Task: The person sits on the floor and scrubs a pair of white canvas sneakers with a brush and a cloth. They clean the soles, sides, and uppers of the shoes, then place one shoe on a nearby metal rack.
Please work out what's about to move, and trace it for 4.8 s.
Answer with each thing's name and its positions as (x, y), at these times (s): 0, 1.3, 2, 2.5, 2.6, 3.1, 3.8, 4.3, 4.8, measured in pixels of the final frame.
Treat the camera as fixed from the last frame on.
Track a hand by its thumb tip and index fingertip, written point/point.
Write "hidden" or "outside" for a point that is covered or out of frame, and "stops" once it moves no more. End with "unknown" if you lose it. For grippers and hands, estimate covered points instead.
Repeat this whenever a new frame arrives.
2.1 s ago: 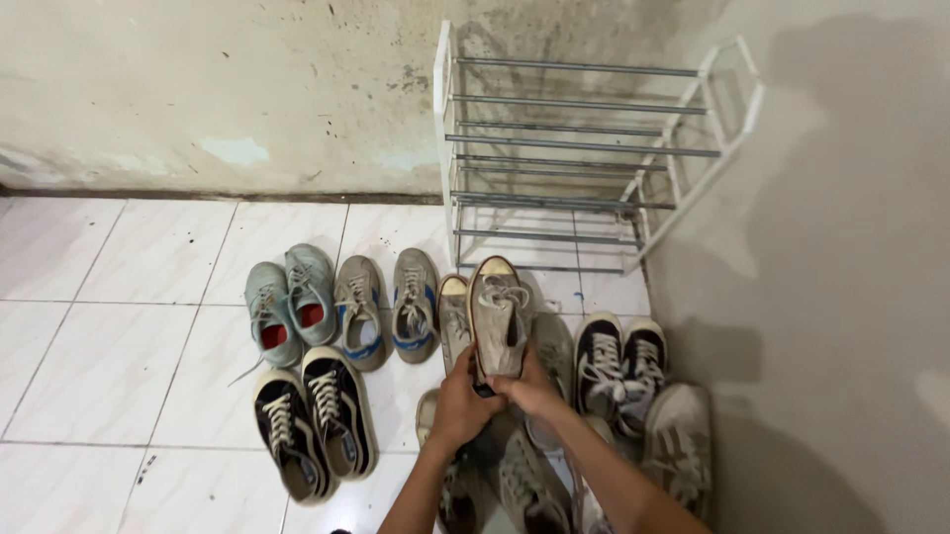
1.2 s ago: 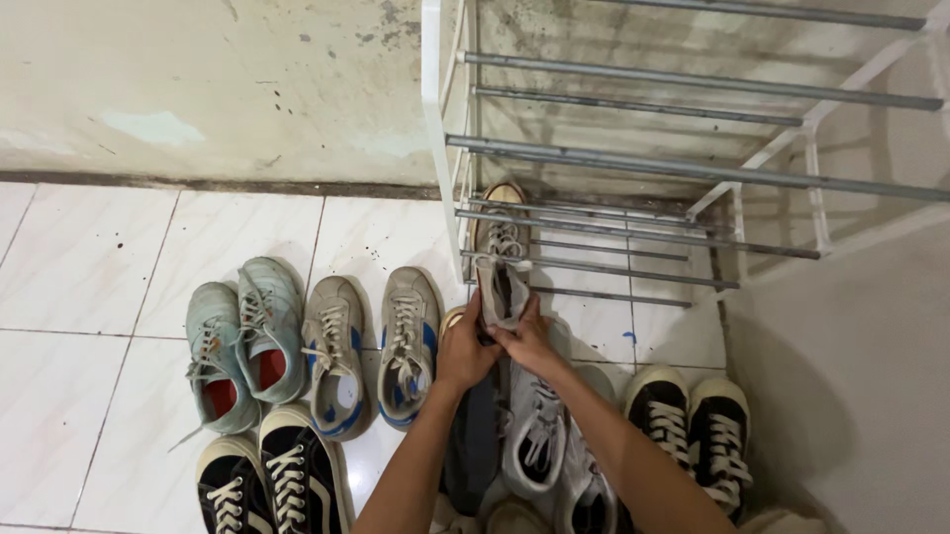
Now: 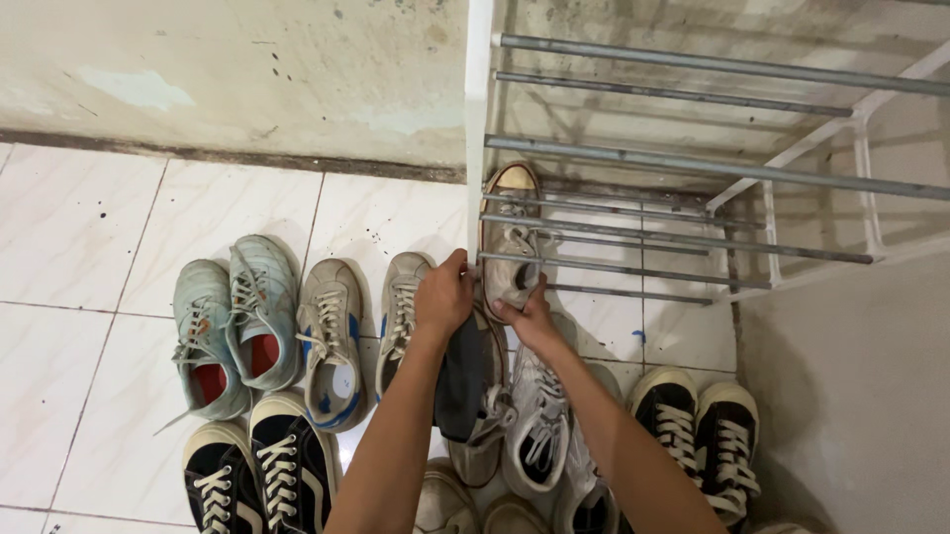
off-white canvas high-top sneaker: (512, 240) (461, 163) stops
off-white canvas high-top sneaker: (487, 408) (483, 328) (495, 265) (499, 281) (498, 287) (463, 274) (452, 283) (470, 272) (484, 291)
dark gray and yellow-green cloth: (463, 378) (467, 374) (473, 324) (463, 320) (462, 320) (462, 320) (479, 344) (498, 329) (472, 295)
left hand: (471, 272)/(467, 261) (472, 339)/(460, 335) (465, 307)/(450, 305) (454, 312)/(435, 298) (452, 314)/(443, 310) (463, 295)/(471, 297) (471, 305)/(457, 301) (494, 295)/(476, 294) (459, 285)/(446, 272)
right hand: (494, 300)/(546, 272) (484, 356)/(500, 321) (510, 300)/(534, 307) (527, 289)/(531, 278) (528, 289)/(528, 274) (520, 282)/(516, 268) (518, 350)/(497, 321) (548, 320)/(541, 300) (563, 335)/(556, 307)

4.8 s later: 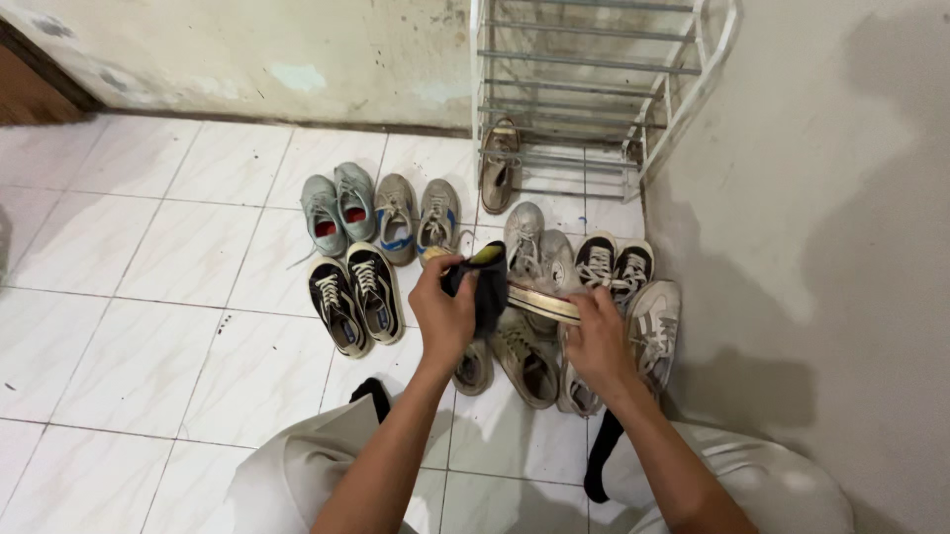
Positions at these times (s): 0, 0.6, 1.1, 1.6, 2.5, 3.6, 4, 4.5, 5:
off-white canvas high-top sneaker: (517, 286) (504, 268) (503, 264) (491, 267) (506, 275) (510, 256) (494, 265) (506, 264) (489, 261)
dark gray and yellow-green cloth: (484, 285) (470, 257) (470, 254) (539, 294) (483, 268) (453, 251) (554, 289) (403, 233) (555, 280)
left hand: (470, 274)/(457, 260) (477, 267)/(460, 237) (487, 273)/(473, 249) (527, 307)/(531, 283) (495, 282)/(495, 264) (459, 270)/(461, 248) (550, 313)/(556, 289) (402, 251)/(395, 235) (552, 314)/(557, 290)
right hand: (575, 327)/(568, 298) (571, 308)/(571, 282) (555, 304)/(563, 280) (578, 313)/(572, 280) (580, 315)/(569, 283) (587, 300)/(579, 276) (578, 307)/(576, 268) (585, 306)/(572, 279) (571, 310)/(567, 283)

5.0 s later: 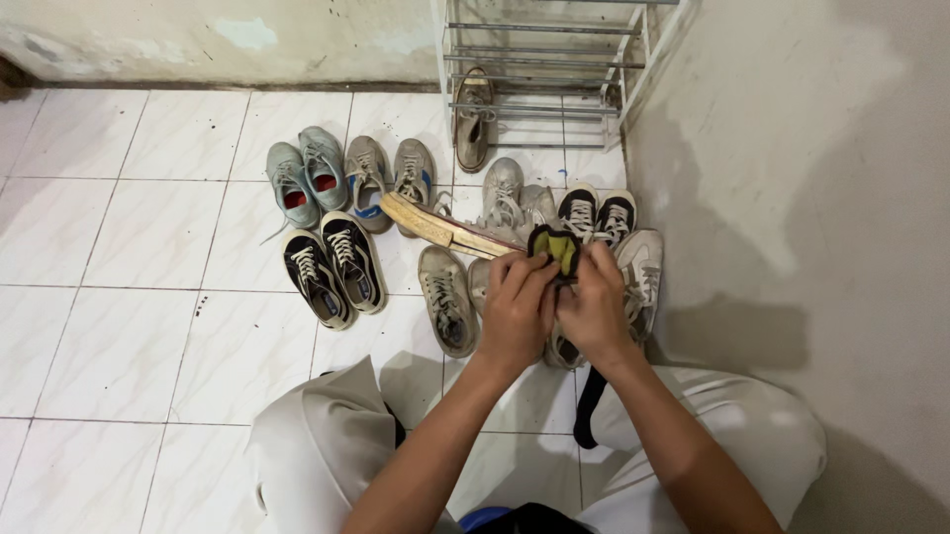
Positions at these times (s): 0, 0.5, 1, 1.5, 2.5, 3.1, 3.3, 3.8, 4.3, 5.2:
off-white canvas high-top sneaker: (487, 237) (498, 246) (504, 249) (485, 240) (486, 247) (483, 254) (491, 256) (488, 246) (507, 247) (514, 264)
dark gray and yellow-green cloth: (552, 254) (476, 241) (489, 251) (548, 272) (532, 266) (547, 271) (531, 266) (523, 261) (479, 241) (461, 284)
left hand: (550, 288)/(555, 263) (492, 254)/(490, 234) (485, 264)/(486, 244) (543, 300)/(551, 277) (521, 291)/(531, 266) (547, 299)/(551, 275) (519, 283)/(525, 261) (520, 285)/(526, 259) (474, 259)/(476, 238) (435, 242)/(431, 235)
right hand: (568, 285)/(564, 259) (556, 286)/(554, 258) (561, 286)/(560, 257) (556, 290)/(554, 272) (558, 290)/(558, 268) (563, 291)/(554, 269) (561, 292)/(554, 262) (555, 291)/(560, 263) (568, 283)/(565, 253) (551, 298)/(535, 275)

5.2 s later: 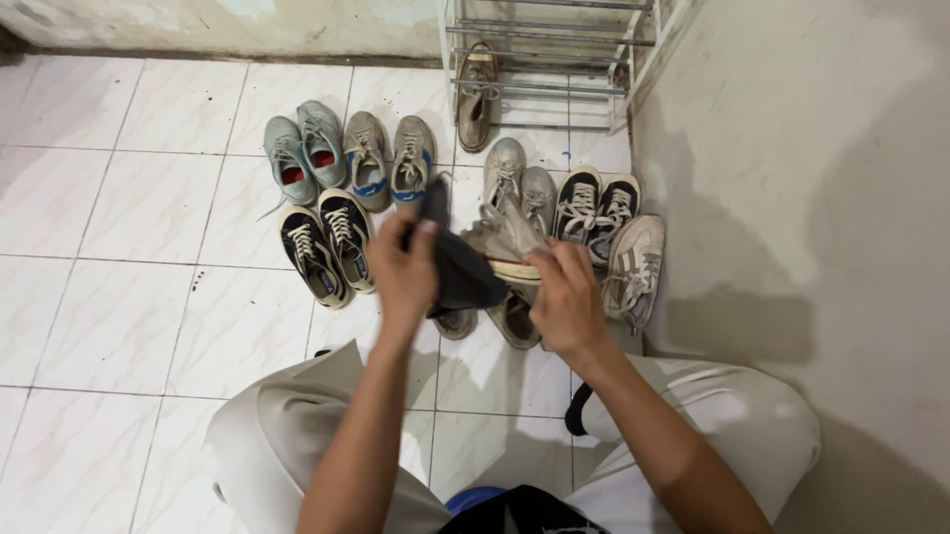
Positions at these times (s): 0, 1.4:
off-white canvas high-top sneaker: (508, 245) (504, 216)
dark gray and yellow-green cloth: (453, 264) (479, 250)
left hand: (427, 221)/(422, 214) (454, 226)/(448, 214)
right hand: (546, 279)/(529, 256) (572, 262)/(559, 229)

